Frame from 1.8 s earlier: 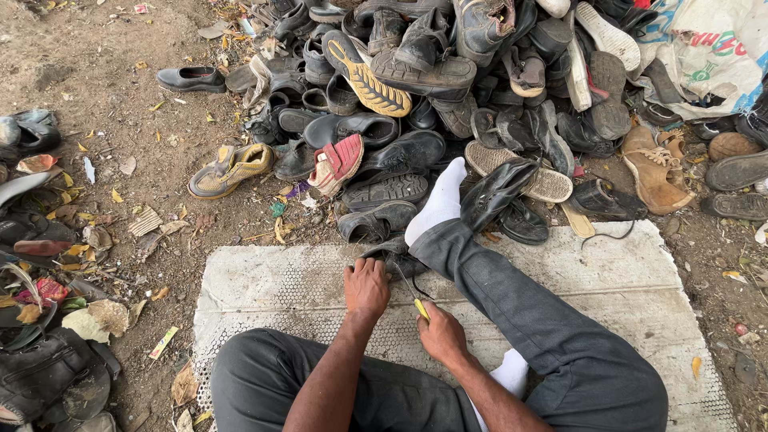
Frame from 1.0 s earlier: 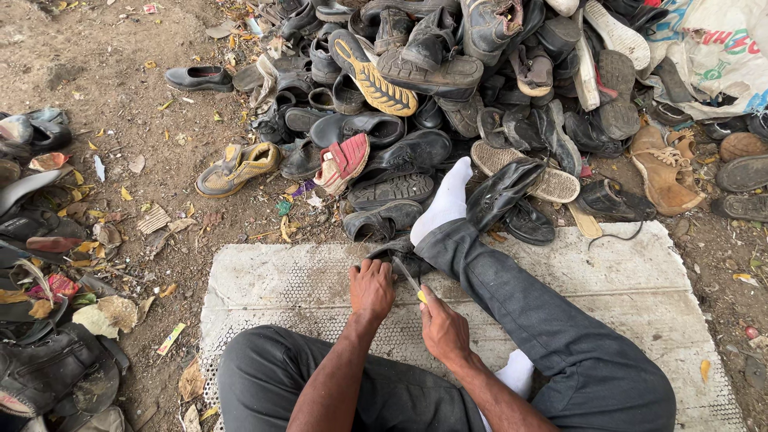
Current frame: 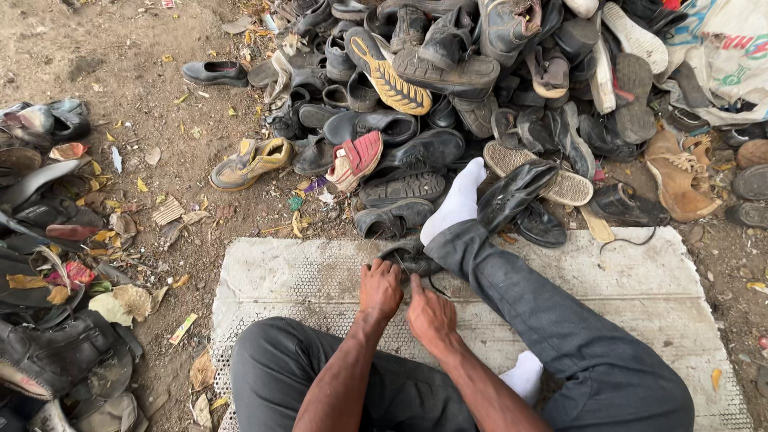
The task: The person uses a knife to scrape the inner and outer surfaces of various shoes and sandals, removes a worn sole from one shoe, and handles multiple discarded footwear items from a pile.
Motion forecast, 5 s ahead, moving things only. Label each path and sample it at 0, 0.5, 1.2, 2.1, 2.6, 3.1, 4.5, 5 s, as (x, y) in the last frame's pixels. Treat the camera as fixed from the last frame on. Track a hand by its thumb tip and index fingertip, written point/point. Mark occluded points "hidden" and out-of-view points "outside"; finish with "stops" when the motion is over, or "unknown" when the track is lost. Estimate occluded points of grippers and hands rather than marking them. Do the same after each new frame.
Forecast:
yellow-handled knife: (415, 283) (416, 292) (415, 304) (411, 323) (418, 319) (429, 327) (443, 313) (434, 311)
dusty black lace-up shoe: (408, 258) (408, 261) (409, 263) (424, 268) (436, 277) (446, 281) (407, 251) (398, 256)
left hand: (395, 280)/(396, 276) (397, 275)/(395, 276) (398, 274)/(397, 280) (417, 281)/(413, 275) (432, 280)/(430, 276) (437, 273)/(432, 274) (447, 278)/(437, 277) (437, 268)/(437, 268)
right hand: (419, 302)/(418, 275) (420, 310)/(420, 282) (415, 316)/(416, 300) (407, 335)/(405, 335) (415, 326)/(416, 319) (422, 338)/(423, 322) (440, 325)/(443, 316) (432, 320)/(433, 308)

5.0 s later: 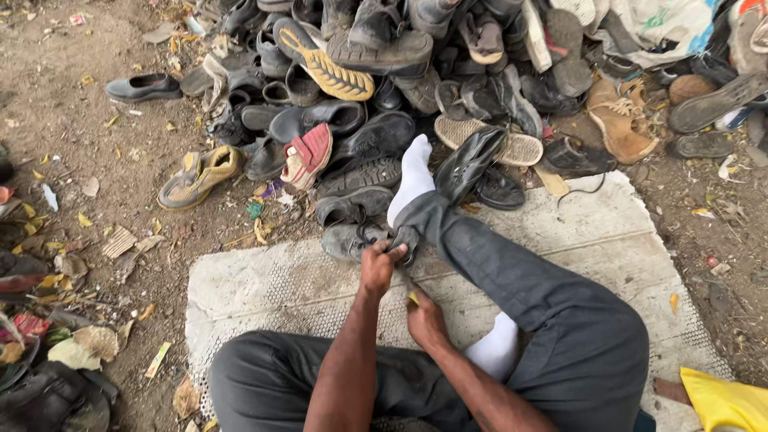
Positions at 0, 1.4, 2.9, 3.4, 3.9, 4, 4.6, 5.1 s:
yellow-handled knife: (409, 290) (405, 276) (403, 302) (400, 321) (401, 316) (400, 319) (376, 251) (381, 268)
dusty black lace-up shoe: (364, 244) (368, 268) (367, 245) (369, 251) (359, 264) (356, 263) (349, 267) (350, 269)
left hand: (405, 248)/(404, 248) (391, 266)/(384, 258) (394, 259)/(362, 254) (383, 262)/(370, 279) (362, 261)/(374, 275) (358, 262)/(371, 270) (346, 275)/(342, 282) (347, 278)/(343, 277)
right hand: (408, 299)/(408, 288) (405, 285)/(404, 275) (402, 306)/(398, 300) (402, 338)/(400, 341) (400, 331)/(401, 322) (399, 332)/(403, 315) (384, 261)/(379, 248) (393, 280)/(384, 268)

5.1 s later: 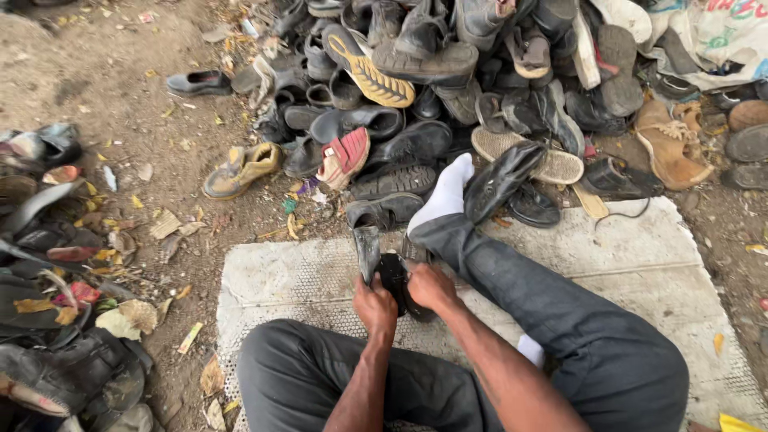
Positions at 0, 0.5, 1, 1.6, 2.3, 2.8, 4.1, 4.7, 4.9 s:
yellow-handled knife: (407, 266) (410, 297) (441, 294) (420, 300) (442, 278) (444, 291) (442, 274) (432, 277) (427, 272)
dusty black lace-up shoe: (378, 264) (358, 273) (348, 249) (407, 250) hidden hidden hidden hidden hidden
black shoe sole: (419, 286) (419, 286) (419, 286) (423, 275) (427, 264) (429, 286) hidden hidden hidden
small dark grey strap shoe: (384, 211) (384, 211) (384, 211) (384, 211) (384, 211) (381, 199) (406, 249) stops
left hand: (375, 273)/(370, 271) (357, 277)/(351, 276) (359, 267)/(353, 266) (406, 274)/(396, 263) (306, 258)/(304, 253) (363, 228)/(362, 223) (414, 272)/(403, 271) (411, 266)/(403, 270) (410, 264)/(403, 267)
right hand: (418, 280)/(410, 267) (422, 313)/(414, 302) (449, 317)/(445, 291) (427, 319)/(424, 314) (431, 297)/(440, 298) (439, 328)/(446, 311) (450, 289)/(451, 278) (438, 291)/(438, 283) (434, 283)/(434, 278)

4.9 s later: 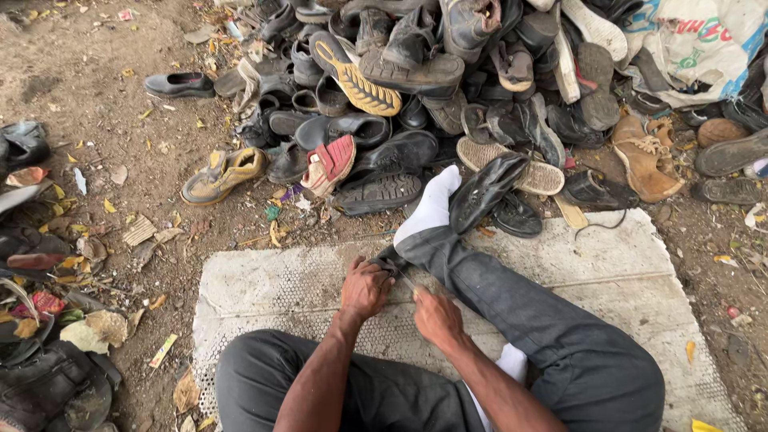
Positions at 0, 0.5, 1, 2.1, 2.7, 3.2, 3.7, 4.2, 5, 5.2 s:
yellow-handled knife: (410, 286) (400, 292) (393, 299) (399, 329) (416, 334) (443, 326) (423, 304) (408, 306) (412, 286) (409, 281)
small dark grey strap shoe: (388, 263) (387, 265) (383, 268) (403, 285) (424, 288) (413, 285) (391, 267) (389, 266) (392, 264) (387, 273)
left hand: (393, 279)/(386, 281) (389, 277)/(384, 281) (389, 277)/(385, 277) (382, 270)/(393, 270) (409, 303)/(412, 303) (432, 311)/(429, 309) (420, 272)/(413, 266) (401, 252)/(399, 255) (404, 289)/(396, 277) (399, 270)/(395, 270)
right hand: (417, 298)/(417, 292) (404, 300)/(398, 300) (393, 301)/(387, 303) (393, 331)/(387, 333) (411, 335)/(405, 337) (440, 328)/(437, 327) (421, 309)/(425, 310) (409, 318)/(410, 319) (415, 298)/(413, 297) (410, 289)/(411, 290)

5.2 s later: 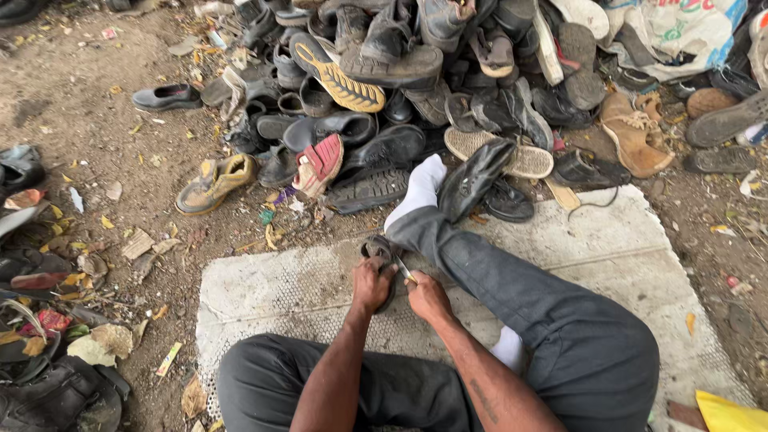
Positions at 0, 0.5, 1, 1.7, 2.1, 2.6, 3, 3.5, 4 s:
yellow-handled knife: (407, 274) (406, 279) (401, 304) (390, 338) (413, 335) (370, 263) (391, 303) (397, 315) (393, 311)
small dark grey strap shoe: (379, 266) (379, 268) (377, 270) (374, 271) (361, 274) (358, 271) (359, 288) (359, 301) (359, 305)
left hand: (395, 264)/(391, 264) (390, 266)/(388, 268) (380, 263)/(379, 268) (356, 254)/(359, 263) (385, 276)/(365, 270) (365, 284)/(361, 284) (360, 288)/(353, 294) (359, 304)/(352, 309) (358, 316)/(355, 318)
right hand: (408, 282)/(409, 282) (407, 289)/(408, 290) (402, 310)/(404, 316) (386, 356)/(386, 356) (418, 348)/(415, 335) (389, 284)/(377, 264) (405, 315)/(393, 299) (409, 322)/(398, 307) (412, 326)/(397, 309)

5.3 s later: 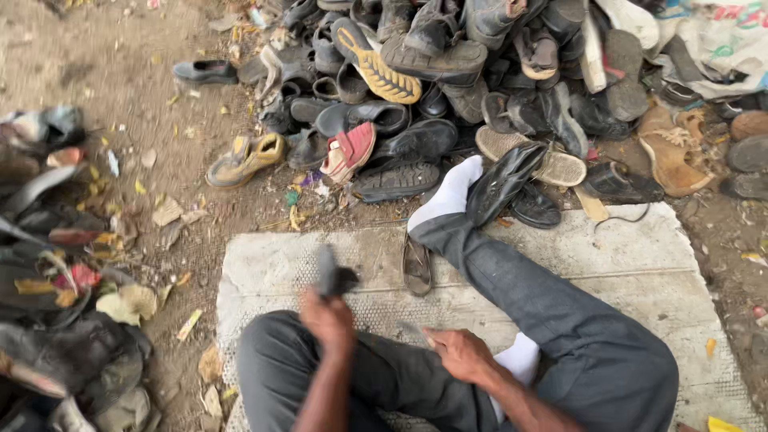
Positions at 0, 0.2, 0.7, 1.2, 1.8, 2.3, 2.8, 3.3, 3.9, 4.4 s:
yellow-handled knife: (418, 334) (426, 289) (448, 283) (432, 275) (435, 272) (451, 266) (529, 243) (537, 35) outside (425, 352)
small dark grey strap shoe: (332, 275) (321, 271) (408, 255) (404, 252) hidden hidden hidden hidden hidden hidden
small brown shoe sole: (418, 263) (418, 263) (418, 263) (418, 263) (418, 263) (424, 265) (514, 238) hidden hidden hidden
grey striped high-top sneaker: (490, 19) (490, 19) (490, 19) (490, 19) (490, 19) (490, 19) (490, 19) (490, 19) (474, 11) (384, 300)
left hand: (326, 287)/(329, 290) (327, 272)/(323, 277) (416, 269)/(397, 251) (405, 264)/(399, 254) (257, 315)/(261, 308) (411, 279)/(402, 285) (331, 261)/(328, 265) (374, 267)/(364, 266) (379, 262)/(374, 262) (345, 241)/(347, 250)
right hand: (436, 343)/(419, 328) (434, 307)/(429, 288) (454, 304)/(451, 278) (440, 291)/(434, 276) (434, 288)/(438, 281) (435, 288)/(439, 290) (522, 250)/(528, 250) (530, 63)/(539, 44) (490, 20)/(505, 23) (431, 365)/(423, 353)

